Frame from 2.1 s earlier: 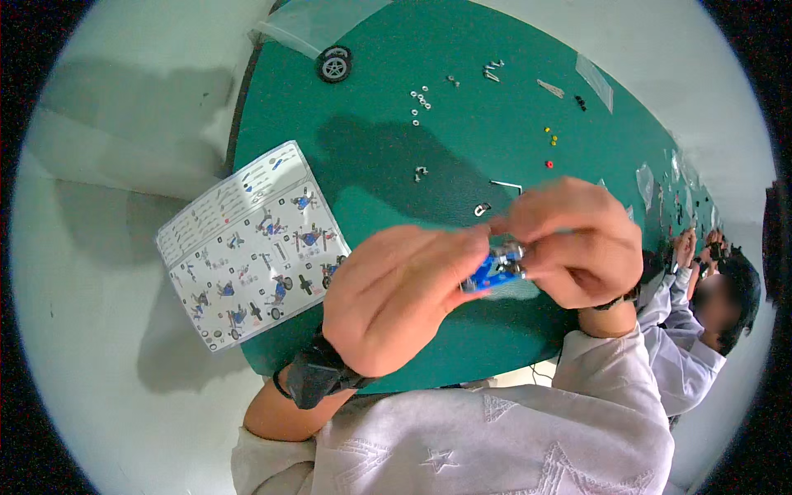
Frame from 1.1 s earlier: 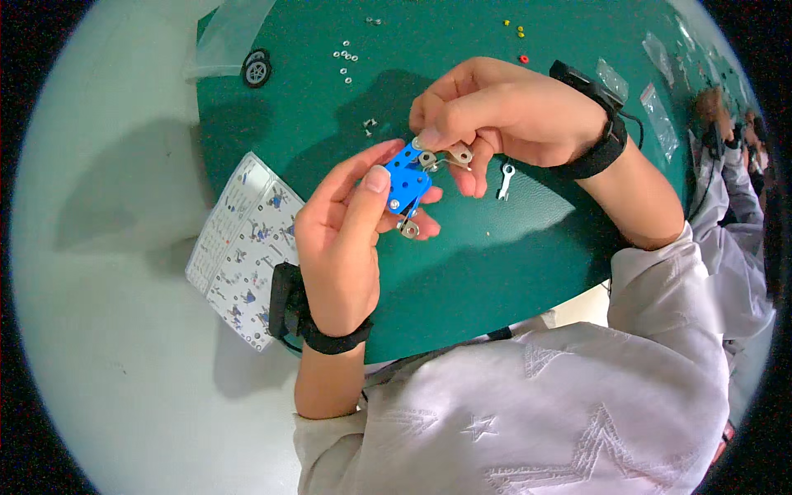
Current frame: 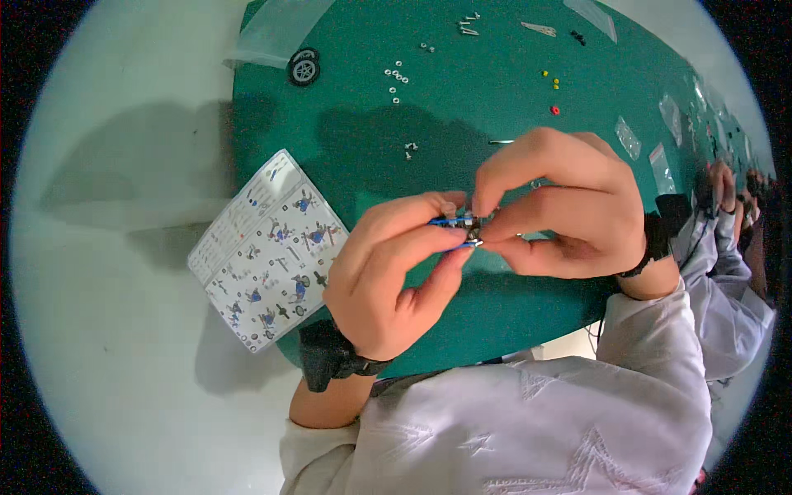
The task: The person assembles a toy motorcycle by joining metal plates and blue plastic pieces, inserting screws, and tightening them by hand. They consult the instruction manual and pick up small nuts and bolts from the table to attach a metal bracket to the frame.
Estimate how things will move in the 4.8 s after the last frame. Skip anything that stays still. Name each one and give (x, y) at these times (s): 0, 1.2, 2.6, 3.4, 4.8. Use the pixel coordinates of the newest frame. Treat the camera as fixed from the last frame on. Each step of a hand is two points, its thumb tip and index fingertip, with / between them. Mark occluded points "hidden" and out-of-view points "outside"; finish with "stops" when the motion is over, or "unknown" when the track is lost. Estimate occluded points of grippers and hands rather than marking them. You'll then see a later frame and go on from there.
blue and metal toy motorcycle frame: (462, 230) (487, 247) (483, 249) (489, 254) (458, 237)
left hand: (458, 243)/(454, 226) (471, 269)/(469, 262) (457, 257)/(461, 262) (458, 258)/(463, 267) (438, 249)/(434, 246)
right hand: (490, 241)/(502, 234) (535, 268)/(541, 240) (492, 269)/(503, 249) (496, 275)/(501, 248) (515, 139)/(516, 128)

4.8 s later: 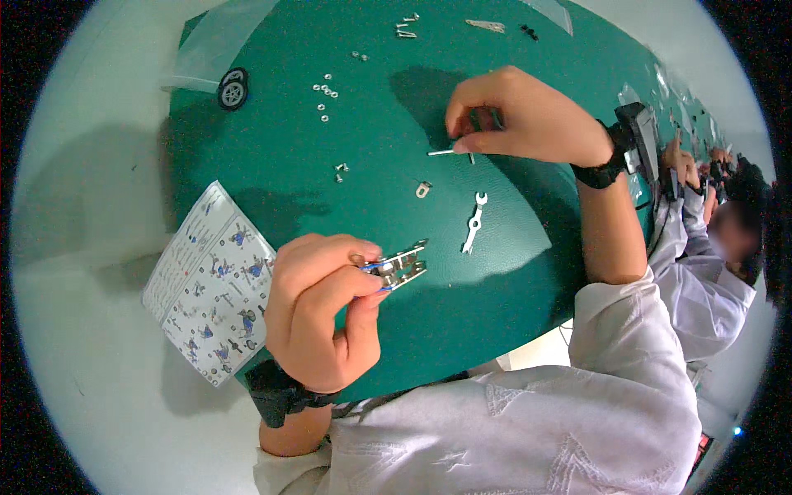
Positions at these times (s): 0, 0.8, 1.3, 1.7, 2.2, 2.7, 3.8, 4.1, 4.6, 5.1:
blue and metal toy motorcycle frame: (394, 267) (383, 251) (385, 262) (392, 253) (343, 219) (338, 199) (316, 179) (273, 176) (271, 189) (322, 206)
small silver nut: (334, 94) (334, 94) (346, 89) (432, 119) hidden hidden hidden hidden hidden hidden
left hand: (374, 281)/(368, 280) (365, 259)/(361, 253) (371, 280)/(358, 281) (375, 265)/(364, 271) (336, 233)/(326, 231) (327, 194)/(323, 188) (322, 182)/(310, 177) (276, 177)/(267, 173) (267, 200)/(257, 197) (307, 217)/(304, 215)
right hand: (459, 148)/(461, 136) (374, 96)/(367, 83) (363, 86)/(362, 73) (460, 117)/(463, 120) (442, 221)/(440, 208) (448, 348)/(430, 339) (494, 238)/(487, 225) (380, 148)/(368, 131) (340, 85)/(340, 72) (349, 91)/(348, 81)

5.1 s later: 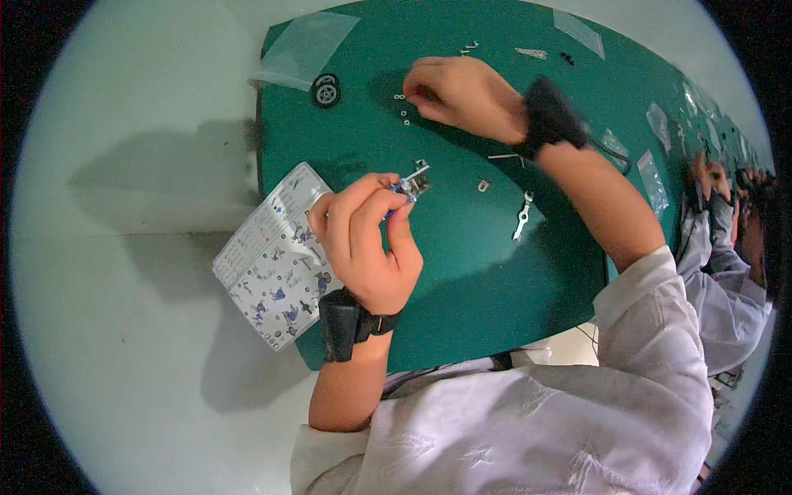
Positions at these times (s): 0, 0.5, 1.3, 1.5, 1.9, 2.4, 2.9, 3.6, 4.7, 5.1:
blue and metal toy motorcycle frame: (407, 189) (445, 217) (455, 213) (461, 217) (451, 208) (452, 208) (453, 206) (454, 207) (425, 199) (430, 199)
small silver nut: (406, 95) (472, 204) (452, 213) (462, 218) (454, 213) (456, 213) (460, 214) (459, 216) (457, 167) (457, 167)
left hand: (393, 199)/(394, 194) (428, 223)/(430, 228) (435, 225)/(441, 226) (437, 231)/(446, 231) (434, 221)/(439, 219) (439, 221)/(439, 212) (442, 220)/(443, 211) (440, 224)/(441, 216) (420, 213)/(416, 206) (424, 213)/(420, 203)
right hand: (419, 105)/(418, 96) (485, 232)/(486, 205) (473, 230)/(463, 212) (476, 232)/(463, 220) (468, 225)/(456, 209) (472, 220)/(457, 207) (470, 218)/(460, 203) (472, 224)/(460, 209) (509, 154)/(505, 149) (476, 173)/(472, 159)

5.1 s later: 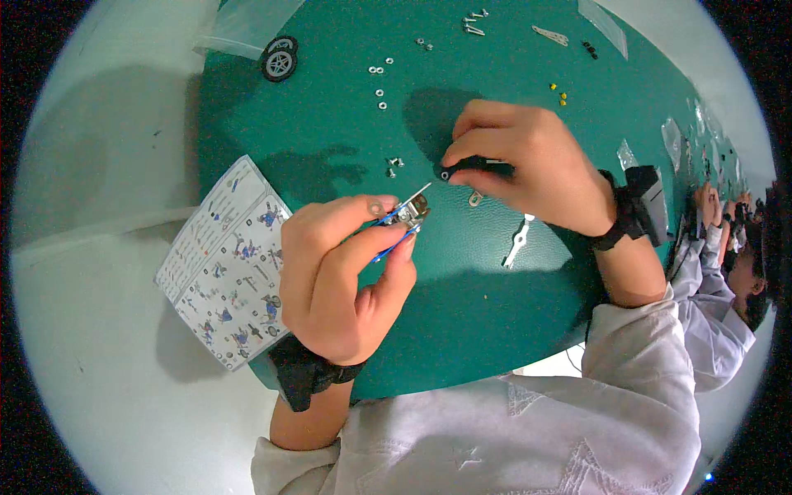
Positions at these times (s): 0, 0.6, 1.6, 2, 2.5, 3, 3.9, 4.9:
blue and metal toy motorcycle frame: (403, 218) (418, 230) (448, 243) (444, 240) (453, 222) (436, 228) (441, 235) (461, 205)
small silver nut: (444, 174) (435, 170) (444, 244) (437, 242) (447, 233) (434, 239) (441, 245) (470, 225)
left hand: (394, 232)/(389, 226) (413, 242)/(407, 240) (430, 262)/(433, 260) (428, 256)/(430, 252) (430, 254)/(438, 248) (415, 247)/(418, 238) (421, 250)/(423, 245) (433, 269)/(436, 232)
right hand: (465, 177)/(463, 160) (465, 182)/(453, 165) (464, 251)/(462, 222) (468, 252)/(458, 231) (463, 242)/(460, 233) (458, 244)/(442, 228) (458, 252)/(448, 235) (465, 242)/(456, 219)

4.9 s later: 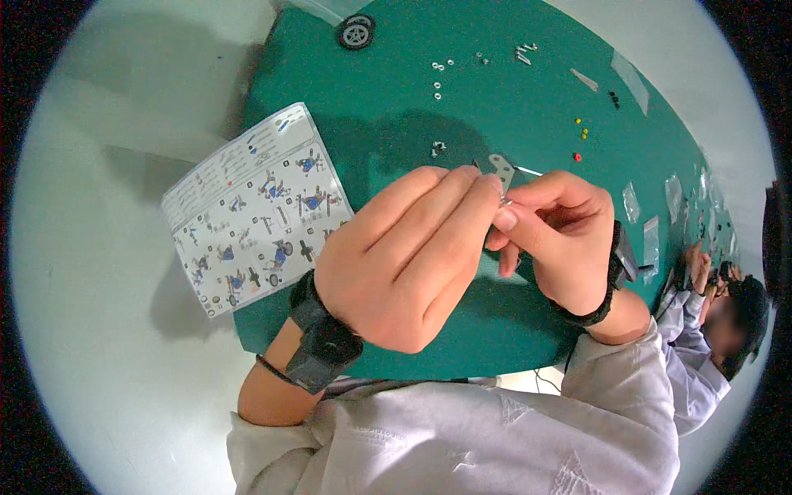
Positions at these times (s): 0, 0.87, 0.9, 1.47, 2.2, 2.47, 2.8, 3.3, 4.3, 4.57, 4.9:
blue and metal toy motorcycle frame: (501, 186) (582, 187) (561, 166) (346, 84) (382, 92) (398, 90) (403, 95) (405, 93) stops
small silver nut: (506, 203) (437, 158) (435, 156) (401, 137) (426, 76) (409, 92) (412, 99) (409, 99) (409, 100) stops
left hand: (466, 237)/(480, 199) (509, 221)/(576, 223) (491, 200)/(559, 202) (325, 112)/(335, 91) (369, 115)/(370, 98) (382, 116)/(385, 95) (385, 121)/(387, 100) (385, 123)/(388, 102) (385, 119)/(394, 101) (390, 120)/(397, 106) unknown
right hand: (496, 221)/(491, 202) (625, 227)/(622, 185) (637, 206)/(630, 167) (426, 133)/(425, 121) (432, 92)/(430, 79) (421, 98)/(421, 84) (423, 106)/(431, 73) (425, 95)/(429, 52) (423, 100)/(429, 57) (422, 103)/(430, 60) (419, 106)/(439, 55)

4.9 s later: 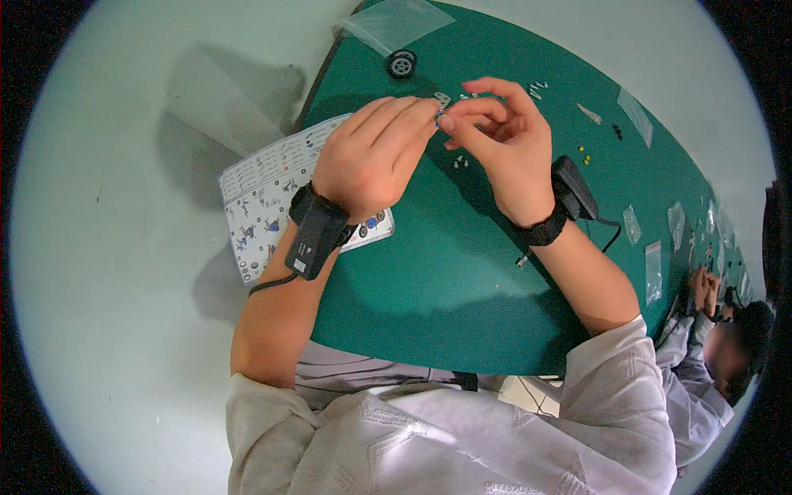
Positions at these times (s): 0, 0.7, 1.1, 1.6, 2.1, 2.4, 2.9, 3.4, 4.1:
right hand: (448, 120)/(465, 84) (452, 123)/(464, 87) (450, 125)/(462, 89) (453, 125)/(460, 84) (448, 125)/(461, 82) (451, 124)/(461, 85) (455, 120)/(452, 87) (453, 123)/(449, 98) (481, 104)/(480, 97)

